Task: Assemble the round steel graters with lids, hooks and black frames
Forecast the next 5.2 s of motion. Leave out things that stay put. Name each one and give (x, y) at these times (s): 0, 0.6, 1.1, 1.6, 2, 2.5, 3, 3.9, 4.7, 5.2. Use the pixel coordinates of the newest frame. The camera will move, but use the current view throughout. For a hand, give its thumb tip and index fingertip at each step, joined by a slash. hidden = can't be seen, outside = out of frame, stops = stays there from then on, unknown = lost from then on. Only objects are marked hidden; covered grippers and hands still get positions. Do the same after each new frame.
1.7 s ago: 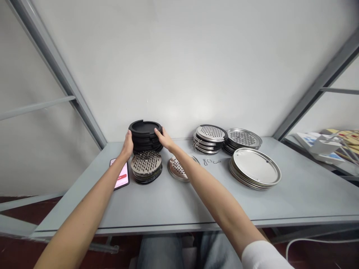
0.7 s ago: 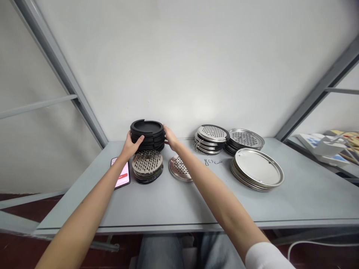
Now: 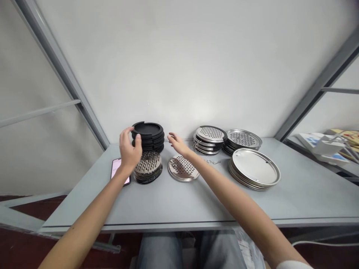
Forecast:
perforated steel lid: (183, 167) (186, 167) (186, 166) (187, 166) (188, 165) (192, 163) (192, 153) (195, 148) (245, 135) (245, 137)
left hand: (141, 135)/(137, 128) (197, 184)/(188, 159) (194, 179)/(189, 161) (194, 182)/(186, 156) (195, 181)/(185, 155) (195, 176)/(188, 155) (186, 159)/(179, 143) (192, 172)/(176, 143) (194, 180)/(193, 165) (193, 180)/(192, 164)
right hand: (168, 135)/(167, 134) (197, 156)/(193, 155) (195, 158)/(193, 154) (196, 158)/(195, 152) (198, 155)/(195, 152) (201, 156)/(196, 152) (203, 152)/(202, 151) (211, 141)/(210, 141) (257, 137)/(261, 138) (267, 135)/(264, 136)

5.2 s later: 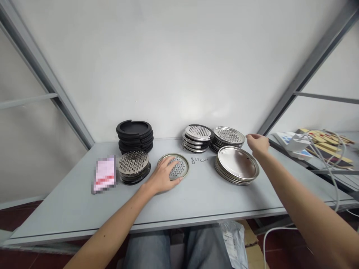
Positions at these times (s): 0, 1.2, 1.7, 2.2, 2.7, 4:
flat perforated grater disc: (174, 167) (178, 169) (178, 173) stops
round olive-tinted metal tray: (173, 168) (178, 171) (180, 173) (179, 170) stops
left hand: (180, 178)/(180, 162) (180, 188)/(173, 156) (179, 187)/(173, 156) (180, 183)/(172, 158) (180, 182)/(173, 158) (178, 175)/(171, 157)
right hand: (248, 134)/(246, 135) (183, 158)/(180, 159) (191, 154)/(185, 152) (194, 163)/(187, 157) (198, 159)/(196, 156) (191, 149)/(190, 149)

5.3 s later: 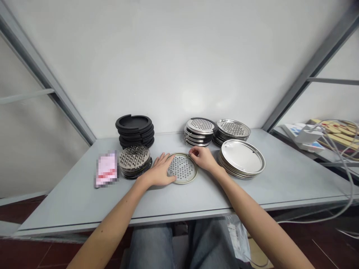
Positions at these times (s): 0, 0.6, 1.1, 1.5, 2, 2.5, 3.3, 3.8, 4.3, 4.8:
left hand: (175, 178)/(175, 156) (185, 181)/(179, 156) unknown

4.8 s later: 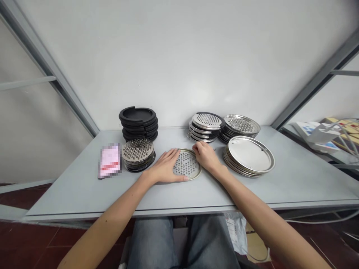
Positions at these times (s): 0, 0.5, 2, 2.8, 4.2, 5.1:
flat perforated grater disc: (185, 164) (185, 164) (188, 164) (191, 153) (137, 143) (139, 145)
left hand: (188, 180)/(180, 150) (188, 178)/(179, 150) (191, 181)/(181, 146) (189, 180)/(180, 143) (150, 151)/(135, 133) (156, 147)/(147, 133)
right hand: (195, 148)/(193, 149) (202, 147)/(201, 148) (191, 152)/(191, 155) (197, 142)/(197, 142) (196, 140)/(193, 139) (195, 141)/(193, 141)

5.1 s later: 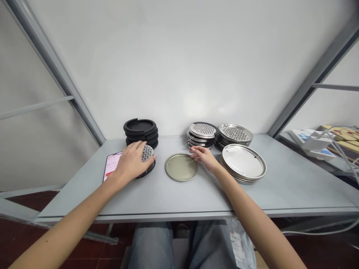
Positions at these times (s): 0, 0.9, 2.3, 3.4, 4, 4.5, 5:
round olive-tinted metal tray: (181, 167) (183, 163) hidden (242, 159) stops
round steel grater with lid: (202, 129) (202, 129) (202, 129) (202, 129) (201, 132) (192, 132) (177, 159)
black round frame with hook: (204, 132) (204, 132) (204, 132) (204, 132) (202, 133) (194, 133) (177, 159)
left hand: (155, 155)/(147, 142) (185, 182)/(180, 153) (181, 168)/(185, 164) (177, 166)/(180, 163) (177, 166)/(180, 163) (175, 161)/(175, 151) (181, 170)/(181, 157)

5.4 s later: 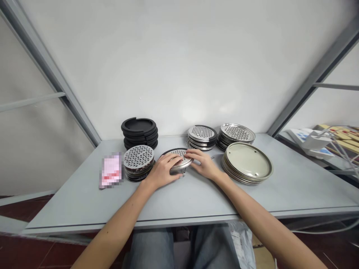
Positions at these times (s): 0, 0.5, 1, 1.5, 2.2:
round steel grater with lid: (178, 159) (175, 156) (177, 157) (189, 149) (201, 140)
black round frame with hook: (176, 160) (171, 157) (175, 159) (184, 155) (189, 171)
left hand: (181, 172)/(184, 159) (173, 164)/(181, 156) (174, 165)/(178, 155) (175, 161)/(173, 149) (175, 173)/(185, 171)
right hand: (190, 162)/(184, 156) (193, 157)/(189, 149) (190, 163)/(183, 158) (203, 150)/(200, 141) (214, 141)/(215, 136)

